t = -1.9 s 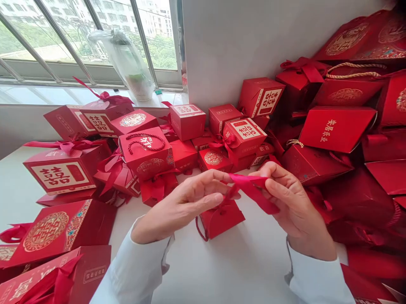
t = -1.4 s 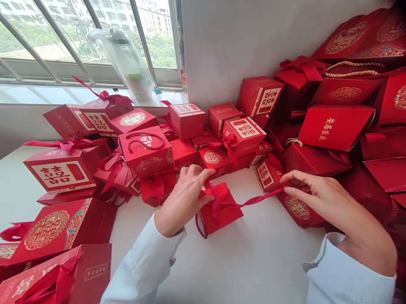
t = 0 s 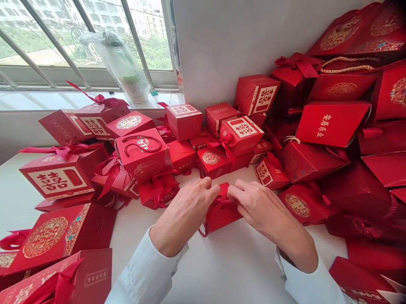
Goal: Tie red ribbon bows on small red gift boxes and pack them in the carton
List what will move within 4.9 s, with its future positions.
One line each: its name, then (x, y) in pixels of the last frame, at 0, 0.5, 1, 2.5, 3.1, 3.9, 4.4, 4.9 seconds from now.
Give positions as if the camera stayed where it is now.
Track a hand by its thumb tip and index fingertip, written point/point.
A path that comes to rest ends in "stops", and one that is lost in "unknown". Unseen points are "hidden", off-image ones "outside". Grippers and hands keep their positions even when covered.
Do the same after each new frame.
small red gift box with red ribbon: (221, 209) (220, 197) (223, 215) (225, 221) (226, 221) (223, 223) (224, 213) (222, 204)
left hand: (198, 198)/(207, 208) (189, 184)/(198, 193) (187, 193)/(196, 199) (231, 198)/(227, 207) (234, 201)/(234, 202) (209, 218)/(204, 222) (213, 195)/(212, 201) (215, 203)/(202, 210)
right hand: (245, 199)/(235, 204) (252, 183)/(244, 190) (254, 197)/(248, 205) (305, 198)/(304, 195) (229, 205)/(243, 208) (227, 213)/(228, 211) (238, 202)/(231, 195) (232, 193)/(228, 190)

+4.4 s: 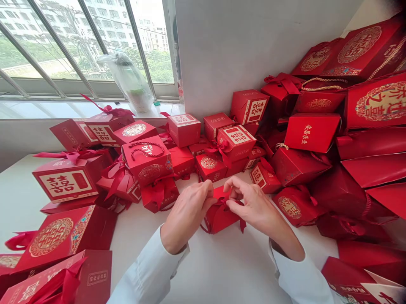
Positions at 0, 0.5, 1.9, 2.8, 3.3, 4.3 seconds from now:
left hand: (210, 196)/(210, 201) (213, 204)/(201, 209) (220, 210)/(219, 210) (222, 196)/(229, 190) (226, 196)/(228, 195) (228, 196)/(218, 187)
right hand: (233, 202)/(227, 196) (228, 195)/(225, 192) (228, 194)/(226, 188) (228, 193)/(225, 187) (226, 192)/(225, 187) (244, 193)/(237, 181)

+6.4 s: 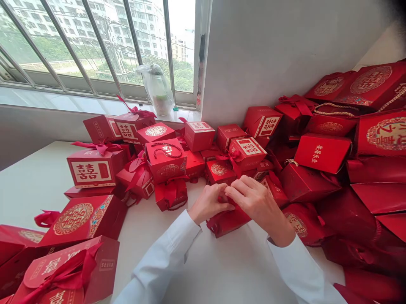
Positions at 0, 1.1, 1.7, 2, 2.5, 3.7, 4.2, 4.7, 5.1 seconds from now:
left hand: (234, 206)/(228, 202) (235, 202)/(232, 204) (224, 199)/(233, 189) (221, 201)/(230, 203) (224, 201)/(235, 190) (229, 202)/(229, 185) (235, 216)/(234, 188) (228, 206)/(235, 186) (232, 207)/(234, 201)
right hand: (233, 190)/(230, 195) (236, 206)/(236, 209) (233, 203)/(231, 204) (234, 202)/(232, 204) (233, 201)/(234, 206) (233, 205)/(232, 196) (235, 203)/(233, 192) (240, 204)/(237, 188) (250, 189)/(245, 182)

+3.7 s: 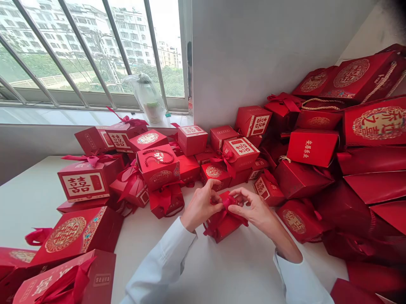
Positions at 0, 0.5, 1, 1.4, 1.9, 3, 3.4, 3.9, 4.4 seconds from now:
left hand: (224, 205)/(223, 188) (231, 219)/(229, 190) (223, 208)/(229, 188) (227, 209)/(229, 203) (226, 213)/(226, 205) (231, 211)/(228, 204) (230, 206)/(225, 212) (229, 206)/(226, 208) (229, 215)/(232, 213)
right hand: (228, 208)/(228, 198) (230, 205)/(228, 194) (234, 206)/(232, 190) (244, 189)/(241, 183) (238, 213)/(228, 199) (237, 194)/(231, 194) (236, 194)/(230, 189) (239, 208)/(236, 200) (240, 200)/(239, 204)

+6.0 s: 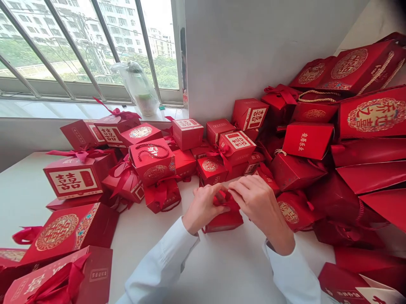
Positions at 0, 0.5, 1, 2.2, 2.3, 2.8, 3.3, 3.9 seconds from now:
left hand: (229, 206)/(228, 200) (224, 196)/(222, 198) (207, 222)/(213, 212) (226, 197)/(231, 194) (225, 199)/(231, 195) (230, 205)/(234, 206) (229, 201)/(228, 193) (227, 198)/(228, 201)
right hand: (233, 188)/(229, 194) (239, 191)/(229, 186) (229, 197)/(227, 201) (234, 196)/(228, 189) (236, 196)/(230, 190) (238, 185)/(231, 177) (226, 189)/(217, 190) (235, 206)/(238, 210)

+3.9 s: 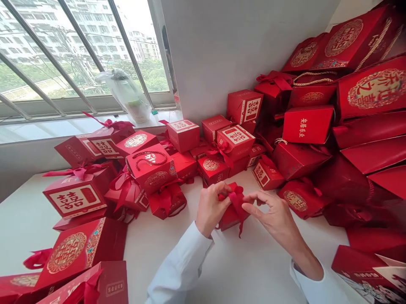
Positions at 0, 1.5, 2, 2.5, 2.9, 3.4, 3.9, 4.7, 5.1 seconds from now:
left hand: (233, 197)/(234, 199) (223, 197)/(236, 192) (224, 196)/(240, 190) (223, 199)/(235, 184) (222, 197)/(235, 184) (227, 200)/(232, 186) (222, 195)/(232, 186) (220, 195)/(229, 184) (222, 197)/(231, 189)
right hand: (242, 204)/(245, 207) (235, 196)/(234, 200) (234, 195)/(234, 200) (233, 195)/(237, 202) (234, 195)/(237, 177) (234, 196)/(232, 194) (232, 197)/(232, 193) (233, 196)/(233, 200) (234, 195)/(236, 202)

